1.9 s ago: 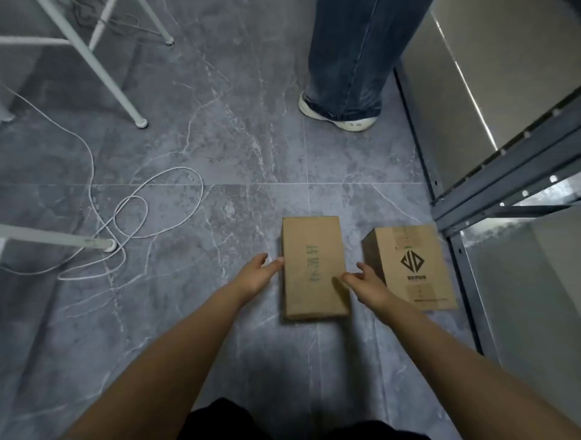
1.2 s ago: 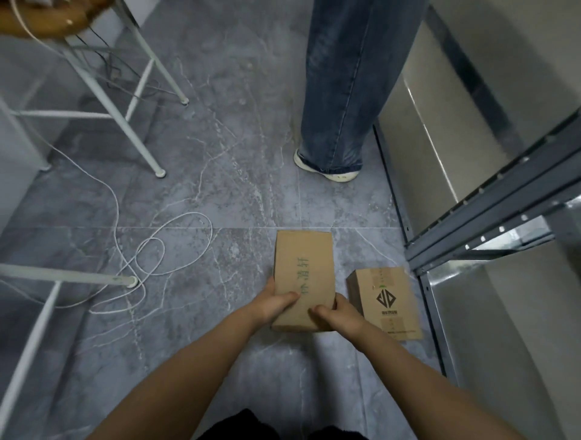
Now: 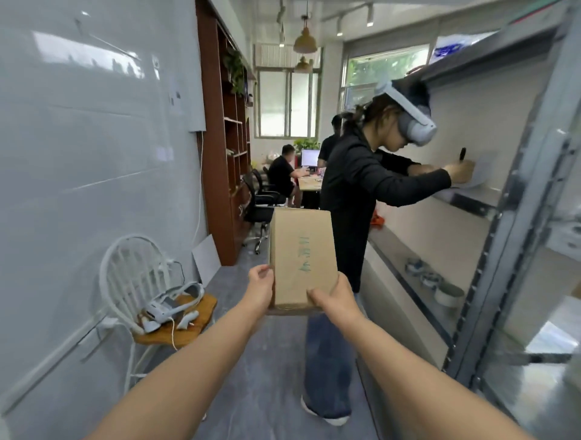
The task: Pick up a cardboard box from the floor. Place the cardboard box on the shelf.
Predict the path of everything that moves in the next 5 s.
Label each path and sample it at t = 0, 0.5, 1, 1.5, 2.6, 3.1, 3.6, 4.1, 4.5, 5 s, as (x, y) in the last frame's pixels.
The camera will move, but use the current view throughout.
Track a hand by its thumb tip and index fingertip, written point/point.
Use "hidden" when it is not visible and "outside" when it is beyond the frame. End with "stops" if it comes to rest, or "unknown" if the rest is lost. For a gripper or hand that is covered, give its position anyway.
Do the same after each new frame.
cardboard box with green characters and pink 泰安 note: (302, 259) (302, 216) (299, 210) (304, 211) (341, 245) (362, 245) (399, 276) (556, 368) outside hidden
left hand: (271, 267)/(268, 265) (282, 221)/(277, 236) (268, 206)/(272, 218) (263, 220)/(275, 234) (314, 235)/(339, 245) (334, 234)/(357, 242) (370, 263)/(384, 277) (493, 323)/(529, 358) outside unknown
right hand: (308, 291)/(317, 274) (319, 238)/(335, 220) (304, 224)/(338, 201) (331, 221)/(314, 223) (375, 239)/(351, 247) (392, 250)/(382, 254) (440, 278)/(414, 286) outside/(580, 391) unknown

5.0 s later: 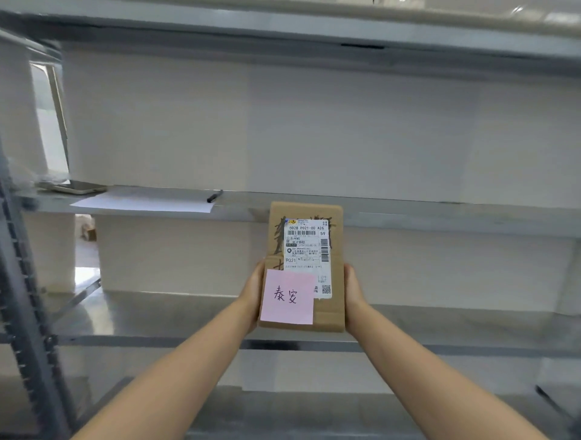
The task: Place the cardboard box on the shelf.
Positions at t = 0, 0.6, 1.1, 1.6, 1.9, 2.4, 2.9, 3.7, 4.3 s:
cardboard box with green characters and pink 泰安 note: (303, 267) (395, 286) (474, 289) (534, 307) outside outside outside outside outside
left hand: (274, 261)/(295, 271) (364, 273)/(391, 285) (438, 268)/(470, 285) (497, 282)/(534, 300) (538, 299)/(578, 322) outside outside outside outside
right hand: (338, 266)/(322, 275) (430, 290)/(412, 296) (517, 302)/(493, 299) outside/(564, 327) outside outside outside outside outside

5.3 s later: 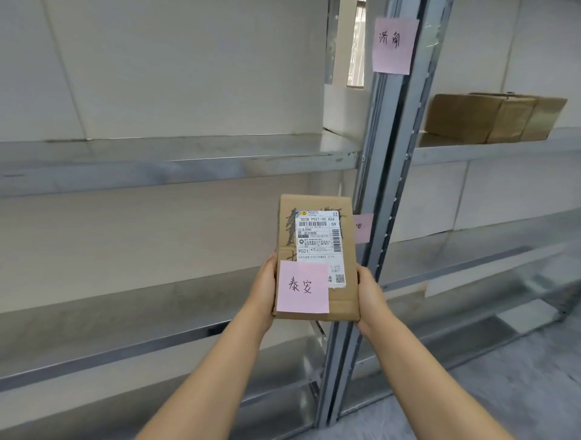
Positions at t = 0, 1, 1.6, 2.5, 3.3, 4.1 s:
cardboard box with green characters and pink 泰安 note: (316, 258) (294, 244) (282, 240) (276, 257) (283, 263) (283, 260)
left hand: (285, 256)/(301, 259) (273, 239)/(283, 240) (264, 240)/(278, 238) (236, 244)/(202, 257) (253, 264)/(248, 259) (232, 248)/(220, 245)
right hand: (352, 265)/(336, 264) (319, 240)/(302, 249) (321, 239)/(319, 234) (312, 252)/(302, 259) (314, 252)/(303, 259) (301, 237)/(304, 222)

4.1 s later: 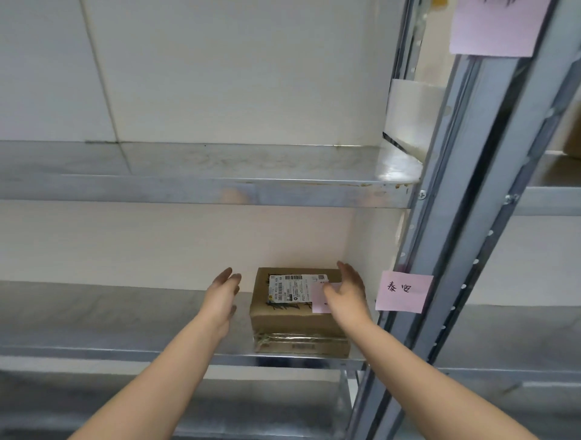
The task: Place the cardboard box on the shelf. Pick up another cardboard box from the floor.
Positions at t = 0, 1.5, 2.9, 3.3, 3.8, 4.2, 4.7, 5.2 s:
left hand: (239, 277)/(232, 268) outside outside outside outside outside outside outside
right hand: (326, 281)/(338, 260) outside outside outside outside outside outside outside

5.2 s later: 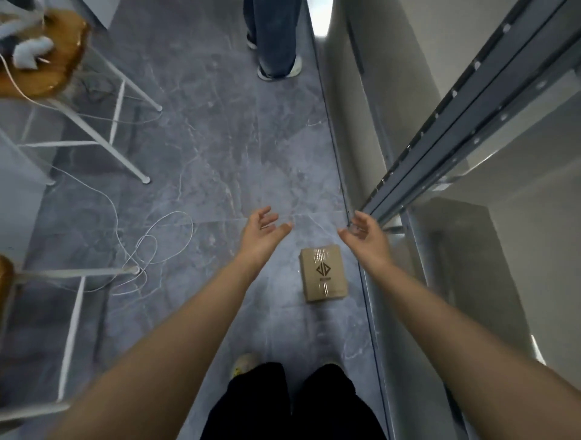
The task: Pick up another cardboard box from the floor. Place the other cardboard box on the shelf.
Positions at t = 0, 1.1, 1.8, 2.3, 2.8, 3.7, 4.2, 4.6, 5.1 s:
cardboard box with black diamond logo and 7786 label: (323, 272) (323, 261) (271, 45) hidden hidden hidden hidden hidden hidden
left hand: (290, 221)/(270, 208) (317, 271)/(308, 259) (202, 48)/(198, 32) unknown
right hand: (337, 229)/(354, 213) (331, 274)/(339, 264) (298, 71)/(324, 51) unknown

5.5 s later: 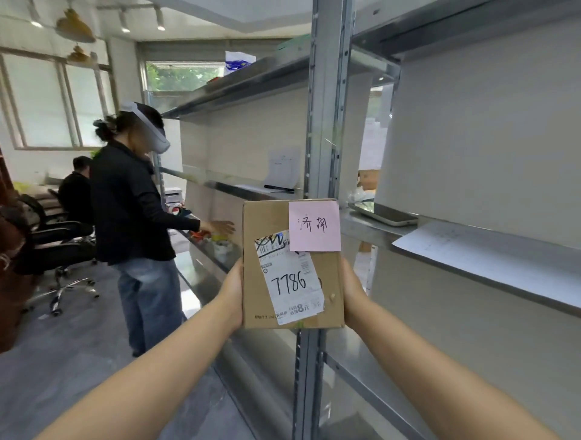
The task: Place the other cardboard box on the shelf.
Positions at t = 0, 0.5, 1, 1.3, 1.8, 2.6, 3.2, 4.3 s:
cardboard box with black diamond logo and 7786 label: (293, 264) (378, 262) outside outside hidden hidden hidden hidden
left hand: (252, 251)/(277, 261) (330, 239)/(360, 256) (528, 267)/outside outside unknown
right hand: (329, 255)/(311, 267) (430, 260)/(400, 273) outside outside unknown

